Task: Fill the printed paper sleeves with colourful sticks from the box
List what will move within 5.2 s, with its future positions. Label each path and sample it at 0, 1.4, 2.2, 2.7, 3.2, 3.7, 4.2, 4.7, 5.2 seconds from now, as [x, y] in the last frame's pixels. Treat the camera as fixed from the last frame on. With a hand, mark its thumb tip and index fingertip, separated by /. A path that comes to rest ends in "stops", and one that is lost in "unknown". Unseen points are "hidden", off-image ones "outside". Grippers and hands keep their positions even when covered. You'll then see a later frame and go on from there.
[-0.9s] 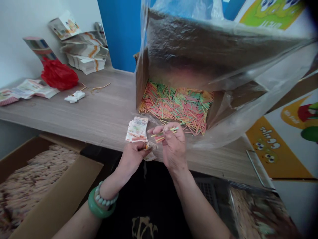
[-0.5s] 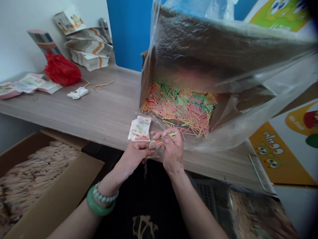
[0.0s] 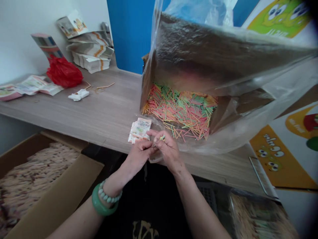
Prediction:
printed paper sleeve: [155, 154] [118, 133] [116, 127] [115, 123] stops
printed paper sleeve: [142, 127] [141, 127] [157, 127] [166, 132] [175, 136] [183, 140] [182, 143] [180, 145] [175, 152]
bunch of colourful sticks: [158, 141] [117, 135] hidden hidden hidden hidden hidden hidden hidden
large clear plastic liner bag: [221, 88] [221, 88] [221, 88] [221, 88] [205, 74] [216, 71] [222, 73] stops
right hand: [155, 139]/[156, 141] [147, 130]/[149, 130] [158, 128]/[152, 128] [176, 133]/[179, 126] [198, 131]/[193, 130] [199, 144]/[194, 146] [186, 122]/[182, 114] [190, 112]/[188, 111] [197, 111]/[191, 113]

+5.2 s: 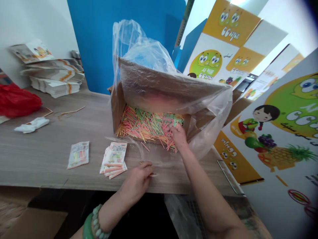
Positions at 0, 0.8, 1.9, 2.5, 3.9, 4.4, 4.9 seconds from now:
printed paper sleeve: [152, 175] [146, 155] [144, 166] [140, 170] [79, 153] [75, 152] [71, 152]
printed paper sleeve: [116, 154] [116, 154] [116, 154] [116, 154] [116, 154] [115, 154] [125, 159]
bunch of colourful sticks: [171, 129] [159, 150] [153, 155] [148, 161] hidden hidden hidden
left hand: [147, 173]/[153, 177] [153, 153]/[152, 150] [149, 170]/[136, 176] [146, 170]/[138, 178] [84, 146]/[88, 146] unknown
right hand: [168, 128]/[164, 130] [154, 151]/[153, 150] [157, 146]/[157, 149] [149, 152]/[150, 154] [133, 156]/[133, 160] [124, 153]/[123, 153] [133, 154]/[128, 161]

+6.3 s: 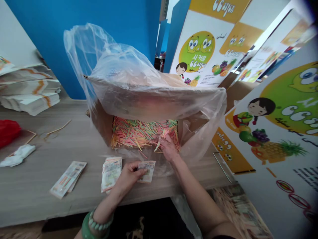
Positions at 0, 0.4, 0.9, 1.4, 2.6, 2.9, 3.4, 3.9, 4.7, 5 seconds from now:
printed paper sleeve: [146, 171] [153, 167] [155, 183] [151, 175] [158, 167] [159, 167] [143, 161] [159, 170] [153, 168] [146, 163]
bunch of colourful sticks: [163, 137] [148, 151] [164, 149] [153, 162] [155, 157] [155, 156] [154, 155] hidden hidden [161, 155]
left hand: [149, 170]/[150, 170] [152, 165]/[153, 167] [147, 178]/[155, 178] [144, 176]/[149, 177] [156, 163]/[159, 164] [155, 164]/[159, 165] [146, 159]/[147, 155] [153, 169]/[159, 166] [145, 166]/[151, 166] [143, 164]/[148, 163]
right hand: [159, 136]/[158, 137] [146, 157]/[144, 154] [164, 149]/[159, 149] [156, 161]/[155, 162] unknown

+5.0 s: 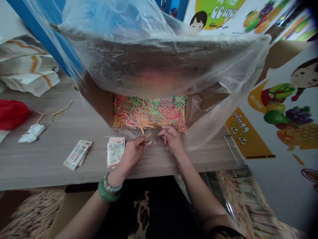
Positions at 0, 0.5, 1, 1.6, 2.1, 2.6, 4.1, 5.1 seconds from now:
printed paper sleeve: [148, 143] [157, 147] [145, 145] [145, 147] [148, 148] [148, 153] [84, 151] [82, 152]
printed paper sleeve: [116, 151] [116, 151] [116, 151] [116, 151] [116, 151] [116, 151] [115, 153] [130, 147]
bunch of colourful sticks: [165, 136] [164, 134] [160, 138] [161, 137] [150, 135] [145, 140] hidden hidden
left hand: [145, 144]/[151, 144] [158, 143]/[159, 144] [149, 143]/[149, 141] [146, 143]/[145, 148] [149, 146]/[141, 153] [150, 144]/[149, 150] [75, 145]/[73, 141] [121, 145]/[121, 142]
right hand: [162, 131]/[161, 128] [157, 132]/[161, 127] [154, 139]/[156, 128] [159, 132]/[160, 135] [153, 126]/[153, 129] [145, 136]/[144, 140] [126, 147]/[124, 149] [136, 142]/[140, 149]

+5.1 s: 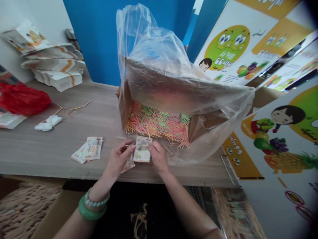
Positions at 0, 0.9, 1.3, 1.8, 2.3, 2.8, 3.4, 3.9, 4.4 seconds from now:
printed paper sleeve: [143, 149] [129, 153] [134, 156] [168, 150] [151, 150] [151, 151] [152, 155] [155, 149] [164, 139]
bunch of colourful sticks: hidden hidden [169, 129] [164, 139] [158, 149] [167, 141] [160, 143] [157, 143] [163, 140]
left hand: [135, 146]/[134, 144] [137, 151]/[135, 150] [142, 154]/[141, 154] [170, 150]/[169, 151] [156, 147]/[154, 149] [155, 152]/[148, 157] [158, 154]/[151, 159] [161, 145]/[158, 151] [166, 135]/[166, 138]
right hand: [148, 146]/[149, 153] [158, 122]/[156, 120] [165, 127]/[164, 129] [157, 147]/[155, 143] [159, 149]/[156, 149] [168, 135]/[167, 137] [163, 136]/[162, 137] [157, 138]/[156, 140] [167, 138]/[168, 139]

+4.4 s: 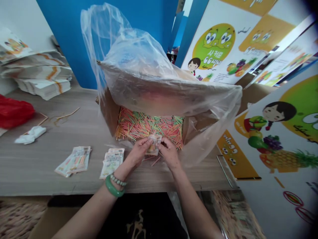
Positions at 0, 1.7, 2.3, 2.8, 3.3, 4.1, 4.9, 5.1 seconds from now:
printed paper sleeve: [154, 145] [81, 162] [80, 164] stops
bunch of colourful sticks: hidden hidden hidden hidden hidden hidden [162, 123] [154, 140]
left hand: [154, 141]/[156, 143] [81, 153]/[78, 145] [121, 157]/[124, 153] [144, 166]/[148, 164] [145, 169]/[149, 171] [148, 171]/[152, 171] [148, 169]/[149, 175] [149, 155]/[147, 148]
right hand: [157, 143]/[158, 144] [158, 174]/[151, 166] [175, 146]/[171, 145] [162, 163]/[159, 164] [151, 135]/[147, 132] [147, 129]/[146, 128] [159, 124]/[158, 125] [153, 138]/[153, 141]

